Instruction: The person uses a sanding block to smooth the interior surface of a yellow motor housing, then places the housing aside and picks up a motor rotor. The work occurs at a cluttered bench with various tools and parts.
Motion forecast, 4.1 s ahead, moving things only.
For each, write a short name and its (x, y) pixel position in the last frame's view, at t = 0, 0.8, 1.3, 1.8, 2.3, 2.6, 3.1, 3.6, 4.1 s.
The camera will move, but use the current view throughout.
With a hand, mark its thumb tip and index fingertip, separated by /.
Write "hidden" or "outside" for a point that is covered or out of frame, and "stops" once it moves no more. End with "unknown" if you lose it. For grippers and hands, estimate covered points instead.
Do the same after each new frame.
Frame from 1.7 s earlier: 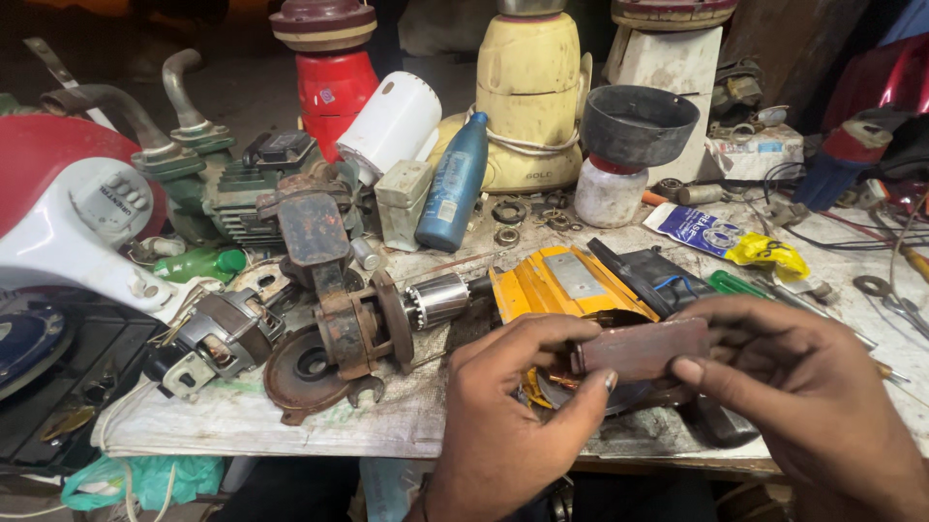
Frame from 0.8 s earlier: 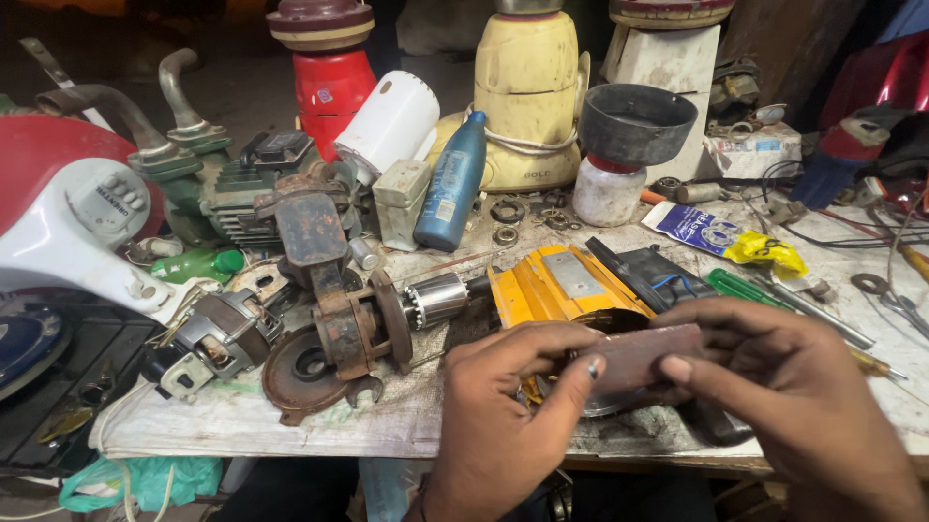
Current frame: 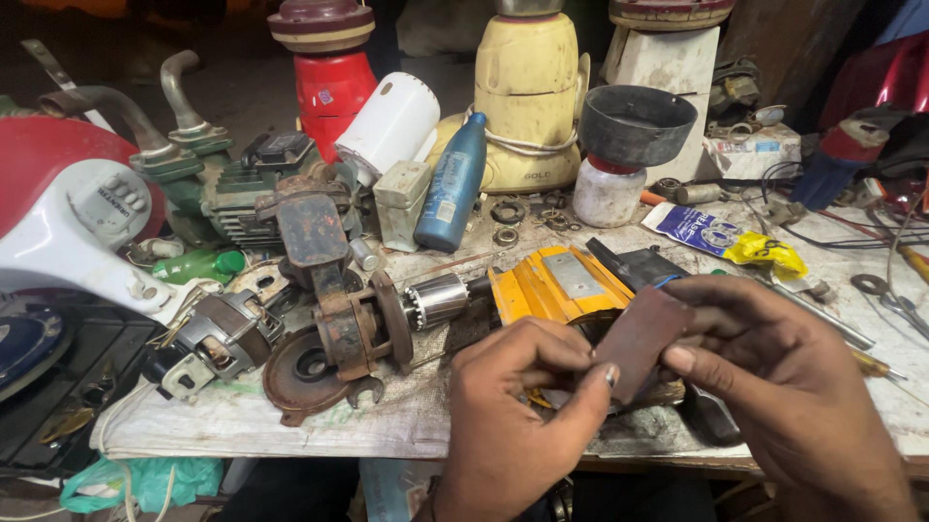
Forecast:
reddish-brown sanding block: (639, 344) (623, 362) (639, 368) (645, 353) (657, 365) (653, 358) (652, 360) (658, 370) (637, 353)
left hand: (607, 375)/(584, 365) (593, 364)/(583, 328) (591, 365)/(591, 325) (590, 357)/(588, 331) (585, 361)/(601, 342) (591, 378)/(594, 356) (598, 384)/(592, 356) (600, 387)/(605, 356) (594, 370)/(598, 341)
right hand: (682, 362)/(674, 295) (650, 378)/(630, 326) (644, 398)/(631, 333) (671, 368)/(642, 345) (678, 399)/(646, 345) (676, 401)/(653, 344) (667, 405)/(658, 341) (668, 408)/(667, 355) (676, 394)/(653, 340)

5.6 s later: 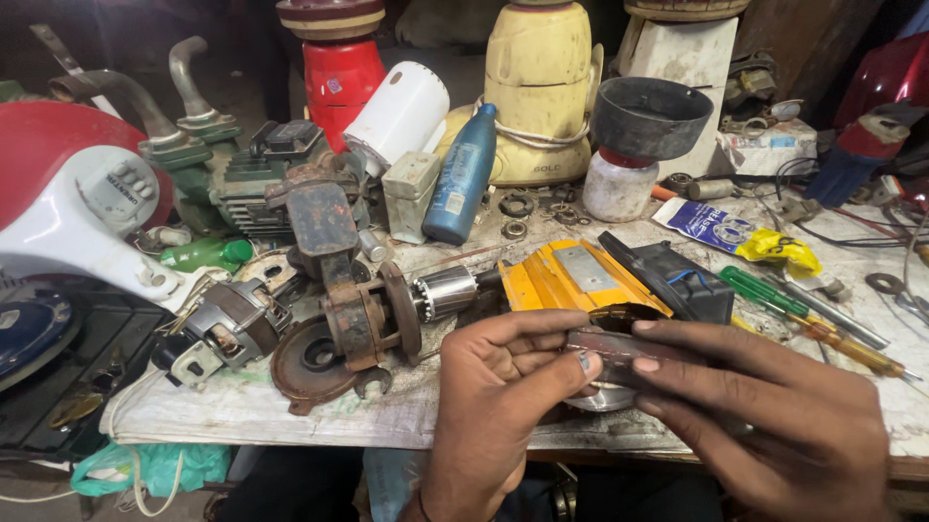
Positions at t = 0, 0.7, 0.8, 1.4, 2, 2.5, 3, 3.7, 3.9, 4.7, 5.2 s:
reddish-brown sanding block: (633, 354) (649, 369) (646, 364) (669, 368) (650, 356) hidden hidden hidden hidden hidden hidden
left hand: (584, 363)/(586, 318) (618, 370)/(625, 336) (613, 365)/(622, 333) (638, 372)/(636, 327) (593, 374)/(535, 259) (596, 420)/(542, 277) (586, 404)/(546, 276) (564, 398)/(544, 296) (564, 398)/(542, 295) (565, 402)/(541, 298) (557, 400)/(541, 301)
right hand: (647, 407)/(640, 351) (690, 414)/(682, 355) (683, 412)/(677, 354) (707, 398)/(699, 347) (673, 388)/(663, 340) (636, 379)/(600, 334) (639, 367)/(614, 334) (606, 355)/(600, 336) (601, 353)/(603, 338) (590, 354)/(602, 347) (606, 367)/(608, 348)

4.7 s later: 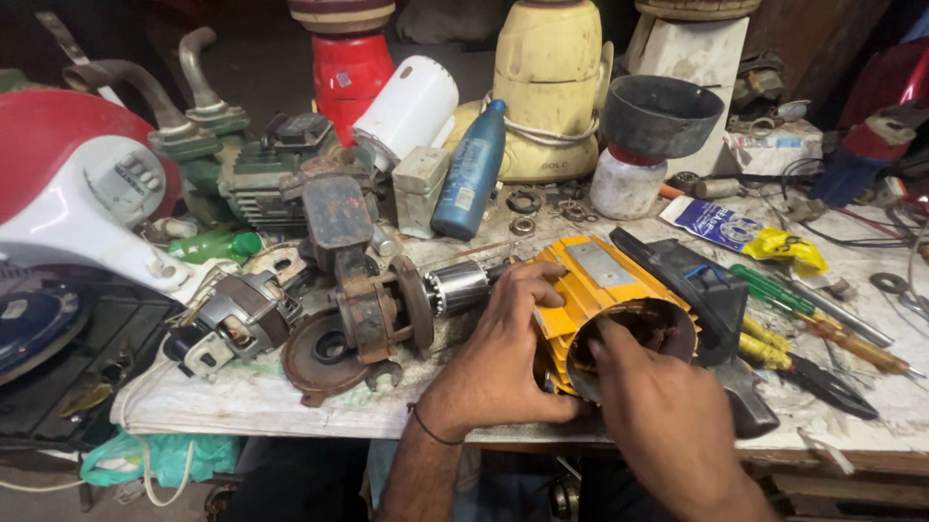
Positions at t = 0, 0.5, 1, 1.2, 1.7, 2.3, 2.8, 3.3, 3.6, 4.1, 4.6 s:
yellow motor housing: (613, 302) (612, 302) (612, 305) (610, 303) (609, 303) (608, 307) (610, 310) (609, 314) (610, 316) (609, 319) (610, 323)
left hand: (574, 398)/(552, 295) (567, 396)/(553, 299) (567, 390)/(554, 296) (569, 393)/(556, 298) (565, 396)/(554, 300) (565, 400)/(550, 303) (563, 399)/(546, 304) (563, 405)/(546, 309) (561, 408)/(547, 311) stops
right hand: (599, 351)/(611, 344) (614, 364)/(616, 345) (630, 363)/(612, 341) (643, 371)/(608, 343) (646, 375)/(606, 338) (612, 355)/(605, 350) (603, 353)/(607, 349) (600, 358)/(606, 355) (610, 379)/(604, 364) (639, 389)/(606, 361) (639, 390)/(612, 365)

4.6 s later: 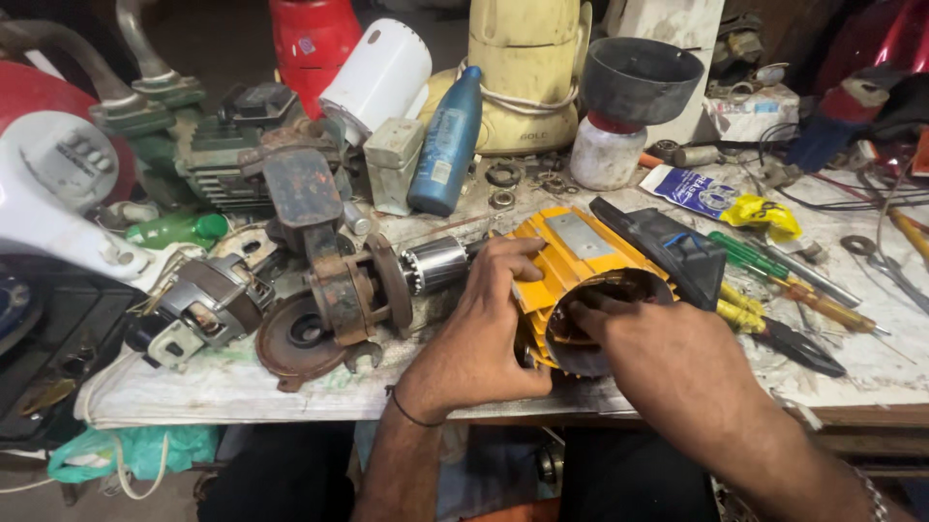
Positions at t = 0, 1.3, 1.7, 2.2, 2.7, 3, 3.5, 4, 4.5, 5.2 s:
yellow motor housing: (591, 276) (591, 277) (589, 279) (590, 279) (591, 278) (593, 277) (578, 287) (555, 292) stops
left hand: (546, 365)/(531, 274) (546, 370)/(530, 275) (545, 368)/(527, 271) (543, 372)/(525, 279) (545, 374)/(530, 279) (550, 370)/(530, 268) (533, 374)/(525, 280) (518, 386)/(506, 288) (520, 381)/(510, 289) (515, 377)/(505, 288)
right hand: (619, 342)/(594, 320) (605, 334)/(597, 326) (587, 321)/(574, 317) (606, 354)/(582, 326) (607, 354)/(602, 335) (618, 356)/(605, 333) (592, 359)/(585, 338) (561, 373)/(562, 352) (563, 372)/(563, 350) (565, 363)/(555, 331)

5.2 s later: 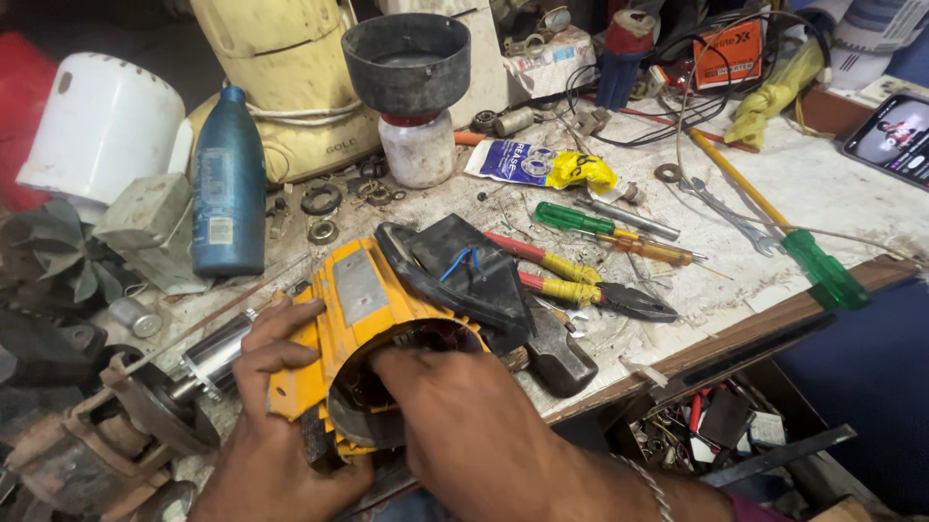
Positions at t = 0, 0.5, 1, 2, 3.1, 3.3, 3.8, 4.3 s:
reddish-brown sanding block: hidden hidden hidden hidden (571, 307) (612, 223) (570, 249) (561, 257)
yellow motor housing: (377, 326) (382, 327) (388, 324) (397, 316) (408, 329) stops
left hand: (373, 440)/(309, 350) (377, 442)/(314, 350) (386, 441)/(319, 334) (390, 437)/(327, 331) (396, 438)/(332, 338) (403, 444)/(331, 341) (409, 443)/(335, 339) (402, 446)/(335, 335)
right hand: (411, 412)/(388, 379) (422, 412)/(404, 385) (426, 408)/(410, 384) (439, 392)/(429, 367) (615, 341)/(592, 295) (647, 272)/(640, 237) (614, 278)/(599, 245) (395, 491)/(422, 362)

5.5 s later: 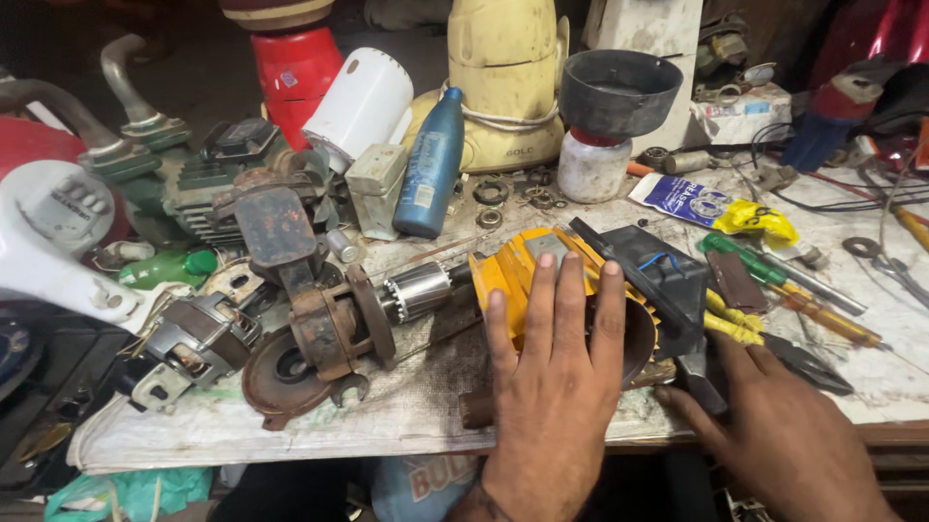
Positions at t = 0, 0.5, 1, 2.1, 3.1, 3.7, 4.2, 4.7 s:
yellow motor housing: (569, 290) (566, 288) (563, 296) (548, 312) (542, 314) (630, 254) (632, 212) (610, 225)
wooden-handled hammer: (682, 377) (675, 372) (801, 356) (874, 295) stops
red and yellow pliers: (761, 336) (761, 336) (761, 336) hidden (755, 270) (772, 298) (787, 323) (787, 323)
left hand: (603, 351)/(616, 263) (607, 362)/(595, 234) (601, 378)/(589, 256) (593, 372)/(485, 268) (595, 358)/(500, 319) (676, 287)/(565, 228) (601, 251)/(564, 147) (482, 272)/(427, 185)
right hand: (674, 401)/(729, 336) (695, 389)/(740, 332) (846, 335)/(874, 303) (673, 328)/(672, 272) (658, 300)/(656, 269) (678, 233)/(718, 165) (603, 184)/(731, 137) (587, 195)/(706, 128)

